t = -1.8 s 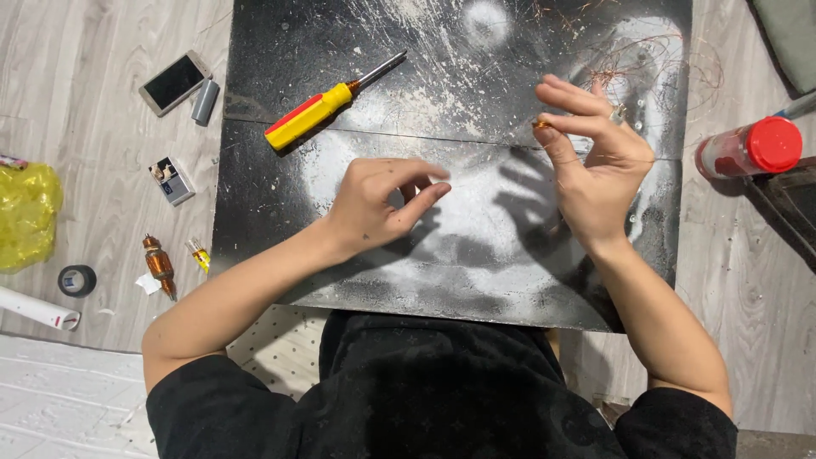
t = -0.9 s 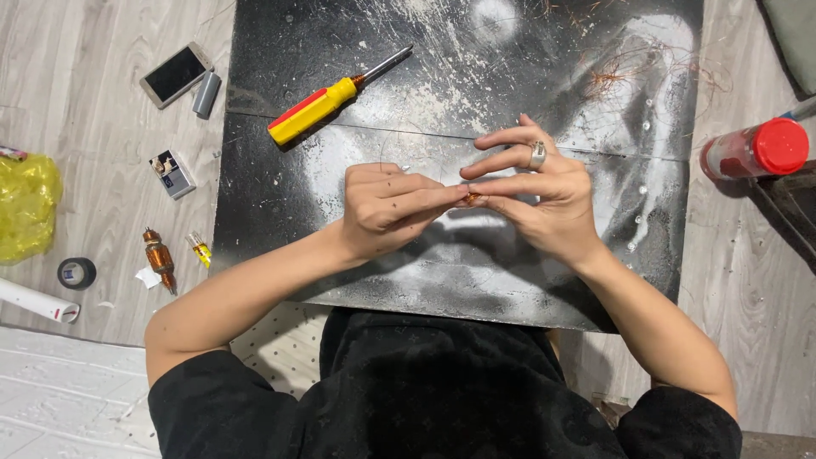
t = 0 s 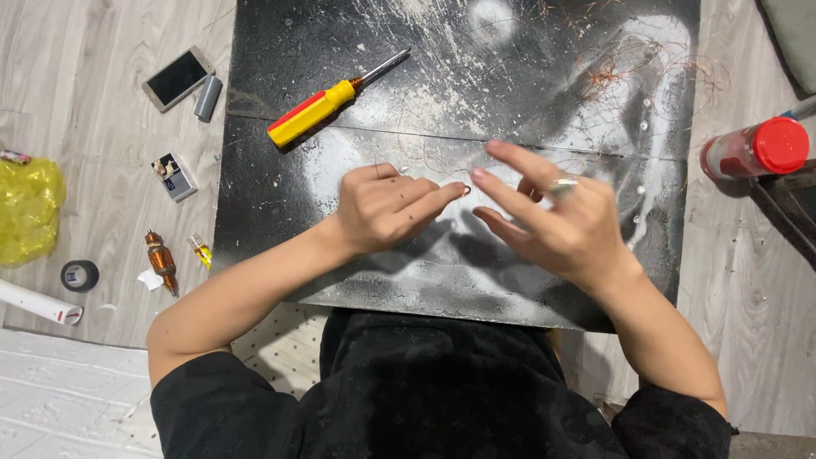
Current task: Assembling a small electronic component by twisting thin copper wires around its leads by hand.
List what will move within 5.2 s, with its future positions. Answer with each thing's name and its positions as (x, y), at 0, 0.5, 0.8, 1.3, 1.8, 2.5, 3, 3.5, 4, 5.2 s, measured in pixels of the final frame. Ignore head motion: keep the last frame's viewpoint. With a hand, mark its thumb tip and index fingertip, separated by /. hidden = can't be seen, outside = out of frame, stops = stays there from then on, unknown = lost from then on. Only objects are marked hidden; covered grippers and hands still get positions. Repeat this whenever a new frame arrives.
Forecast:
small copper wire coil: (467, 190) (474, 203) (529, 178) (782, 46) (707, 77) (594, 124) (628, 83) (798, 84) hidden hidden
left hand: (449, 193)/(462, 190) (459, 208)/(463, 174) (467, 223)/(461, 198) (453, 203)/(433, 211) (456, 191)/(466, 165) (456, 193)/(455, 190) (441, 198)/(450, 201) (455, 208)/(466, 192) (444, 203)/(441, 232) (453, 201)/(456, 178)
right hand: (489, 193)/(473, 172) (484, 197)/(479, 203) (524, 176)/(527, 172) (763, 50)/(758, 42) (815, 76)/(807, 42) (594, 113)/(596, 113) (613, 83)/(616, 86) (798, 99)/(781, 78) (814, 112)/(803, 56) outside

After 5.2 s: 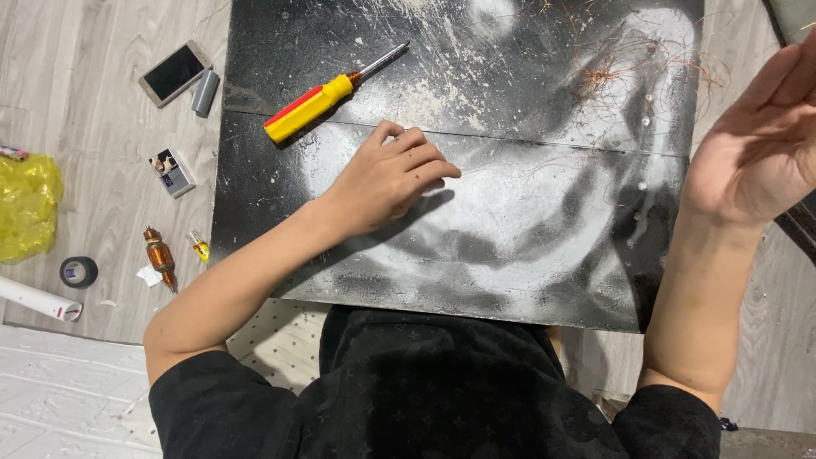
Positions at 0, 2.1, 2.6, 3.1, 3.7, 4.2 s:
small copper wire coil: hidden hidden hidden hidden (460, 189) (439, 155)
left hand: (454, 198)/(458, 174) (371, 94)/(361, 59) (400, 85)/(396, 49) (409, 101)/(415, 92) (461, 193)/(465, 187) (437, 153)/(433, 157)

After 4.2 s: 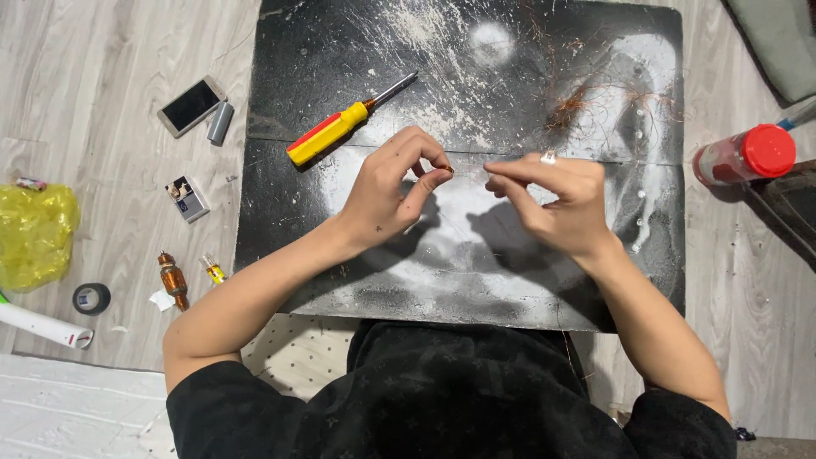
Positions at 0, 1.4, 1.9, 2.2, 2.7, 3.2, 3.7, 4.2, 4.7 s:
small copper wire coil: (450, 170) (463, 198) (464, 215) (467, 216) (467, 212) (458, 187) (469, 190) stops
left hand: (448, 167)/(444, 172) (473, 201)/(463, 176) (471, 221)/(472, 183) (465, 216)/(469, 183) (464, 214)/(461, 185) (452, 194)/(438, 192) (449, 240)/(487, 247) (442, 233)/(506, 261) (464, 251)/(518, 283)
right hand: (494, 175)/(487, 173) (471, 198)/(471, 198) (468, 214)/(472, 215) (469, 218)/(474, 217) (479, 202)/(477, 195) (468, 207)/(463, 209) (476, 207)/(473, 213) (474, 212)/(474, 212) (476, 216)/(474, 210)

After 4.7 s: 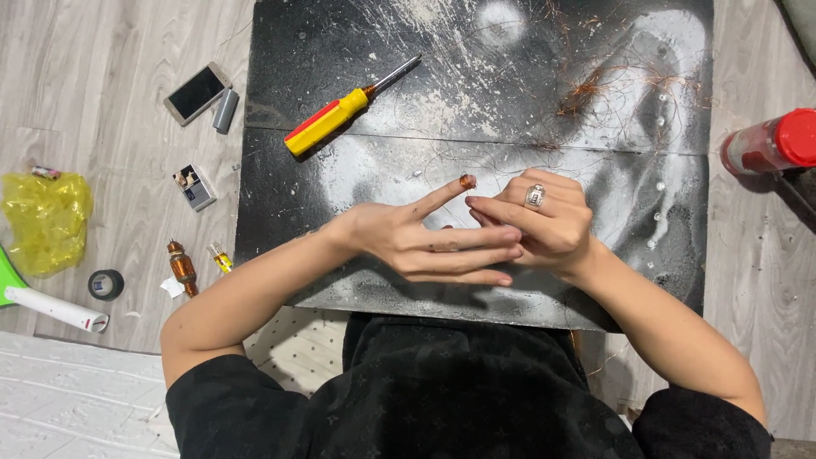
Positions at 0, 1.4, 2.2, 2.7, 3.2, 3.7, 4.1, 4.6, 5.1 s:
small copper wire coil: (468, 182) (489, 218) hidden hidden (471, 205) (459, 171) hidden hidden hidden
left hand: (462, 249)/(518, 284) (463, 260)/(499, 277) (448, 224)/(489, 205) (463, 195)/(497, 193) (461, 216)/(480, 224) (452, 186)/(491, 195) (461, 192)/(504, 196) (465, 203)/(501, 208) (479, 198)/(524, 202)
right hand: (475, 212)/(474, 206) (493, 179)/(489, 182) (489, 184)/(481, 183) (482, 188)/(489, 197) (463, 189)/(457, 189) (483, 194)/(485, 210) (492, 199)/(498, 214) (484, 204)/(496, 217) (501, 180)/(482, 181)

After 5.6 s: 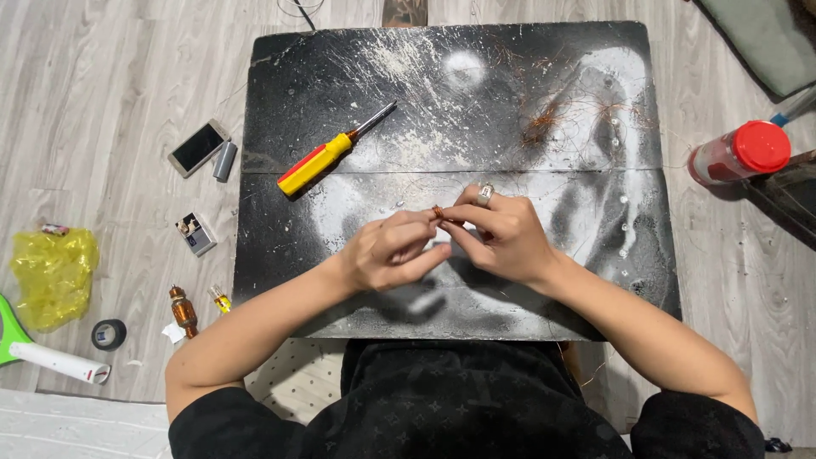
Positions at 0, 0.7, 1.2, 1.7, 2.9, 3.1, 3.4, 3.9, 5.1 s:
left hand: (435, 238)/(452, 254) (427, 226)/(447, 235) (436, 232)/(465, 235) (433, 218)/(447, 207) (428, 214)/(450, 220) (423, 213)/(453, 225) (437, 220)/(460, 219) (430, 217)/(439, 223) (428, 208)/(431, 191)
right hand: (442, 219)/(438, 221) (449, 214)/(448, 217) (457, 213)/(451, 212) (447, 200)/(441, 195) (443, 221)/(436, 222) (453, 218)/(446, 217) (452, 205)/(446, 206) (446, 214)/(432, 211) (446, 214)/(435, 214)

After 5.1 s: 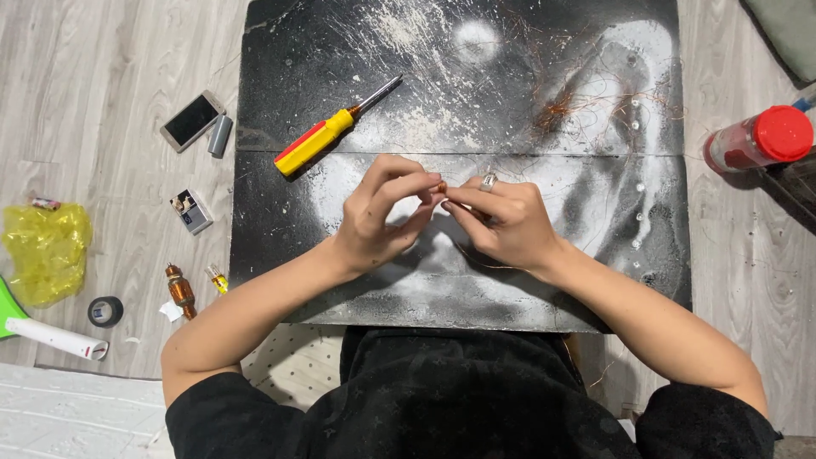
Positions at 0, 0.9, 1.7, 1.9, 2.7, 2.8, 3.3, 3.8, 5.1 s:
small copper wire coil: (440, 187) (452, 203) (448, 197) (447, 195) (447, 189) (443, 183) (446, 184) hidden (433, 189)
left hand: (435, 193)/(440, 176) (444, 212)/(451, 208) (444, 224)/(460, 217) (442, 216)/(447, 205) (439, 219)/(456, 209) (446, 206)/(471, 212) (441, 221)/(457, 208) (436, 199)/(464, 188) (432, 192)/(405, 168)
right hand: (453, 199)/(442, 199) (452, 196)/(446, 199) (457, 194)/(457, 199) (449, 201)/(450, 207) (457, 203)/(450, 205) (460, 206)/(457, 205) (458, 204)/(454, 209) (464, 201)/(455, 211) (451, 197)/(450, 171)

